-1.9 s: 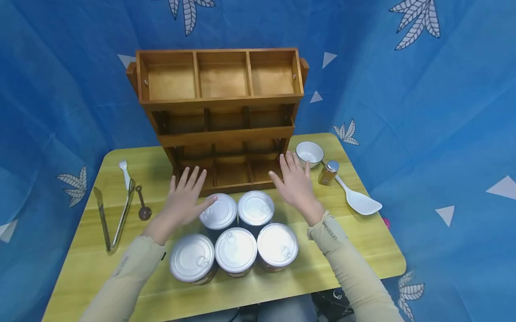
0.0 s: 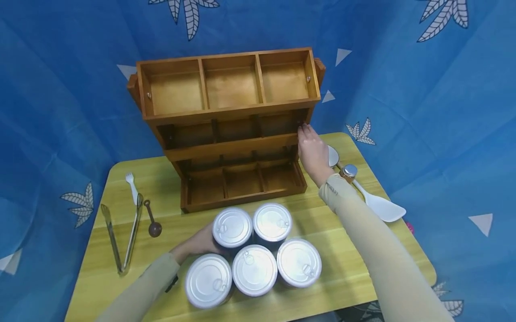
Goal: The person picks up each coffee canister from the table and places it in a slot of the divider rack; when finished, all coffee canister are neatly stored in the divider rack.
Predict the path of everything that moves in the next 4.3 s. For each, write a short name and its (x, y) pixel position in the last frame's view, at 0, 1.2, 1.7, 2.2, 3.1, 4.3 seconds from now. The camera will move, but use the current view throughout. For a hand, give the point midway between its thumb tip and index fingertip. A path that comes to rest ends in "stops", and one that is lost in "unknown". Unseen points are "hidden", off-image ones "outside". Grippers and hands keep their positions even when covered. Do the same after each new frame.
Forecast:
blue coffee canister with white lid: (233, 230) (210, 216) (200, 190) (197, 180) (203, 178) (202, 177)
left hand: (234, 233) (213, 218) (201, 191) (200, 179) (205, 179) (195, 234)

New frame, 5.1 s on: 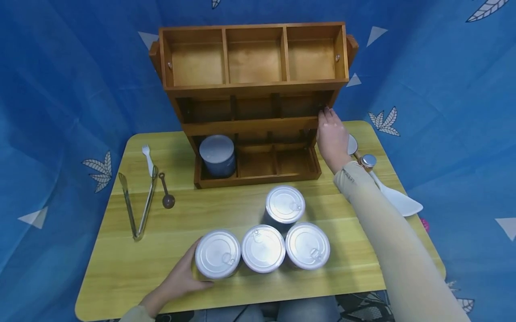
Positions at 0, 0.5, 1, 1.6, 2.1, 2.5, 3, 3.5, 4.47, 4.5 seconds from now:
brown coffee canister with white lid: (218, 256) (218, 255) (215, 248) (225, 191) (251, 170) (257, 158) (258, 150) (260, 152) stops
left hand: (214, 258) (221, 255) (219, 248) (229, 194) (253, 173) (258, 160) (260, 149) (261, 154) (244, 199) (245, 199)

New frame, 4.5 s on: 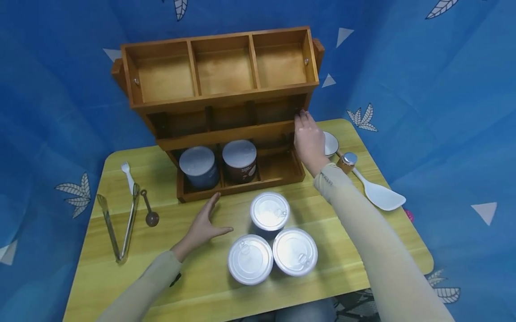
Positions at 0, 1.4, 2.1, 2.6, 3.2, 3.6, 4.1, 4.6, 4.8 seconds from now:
blue coffee canister with white lid: (269, 215) (271, 216) (280, 176) (282, 161) (280, 153) stops
left hand: (229, 209) (271, 214) (280, 178) (283, 161) (283, 152) (281, 155) (280, 159) (272, 183) (256, 195)

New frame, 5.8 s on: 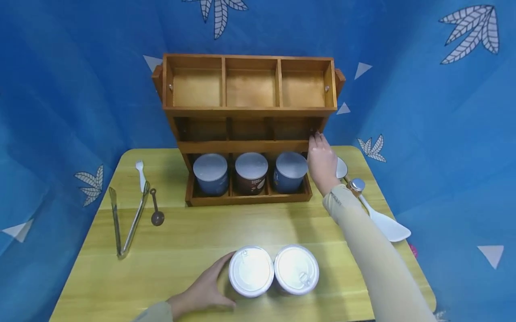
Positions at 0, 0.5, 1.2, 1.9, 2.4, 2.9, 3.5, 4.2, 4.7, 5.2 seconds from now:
brown coffee canister with white lid: (251, 272) (251, 275) (242, 260) (210, 180) (171, 70) (183, 56) (189, 65) (189, 72) stops
left hand: (239, 274) (250, 275) (243, 258) (212, 179) (176, 66) (187, 53) (192, 66) (187, 90) (231, 203) (256, 254)

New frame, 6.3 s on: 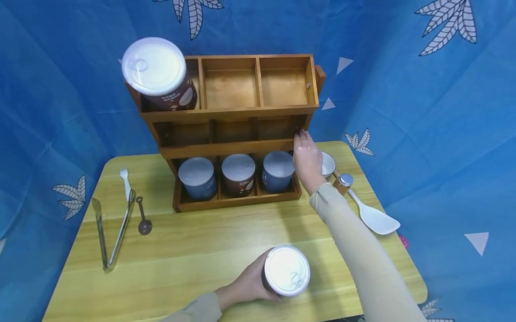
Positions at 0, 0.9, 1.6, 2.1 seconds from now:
brown coffee canister with white lid: (285, 272) (269, 253) (220, 98) (234, 51)
left hand: (283, 272) (270, 253) (225, 100) (237, 58)

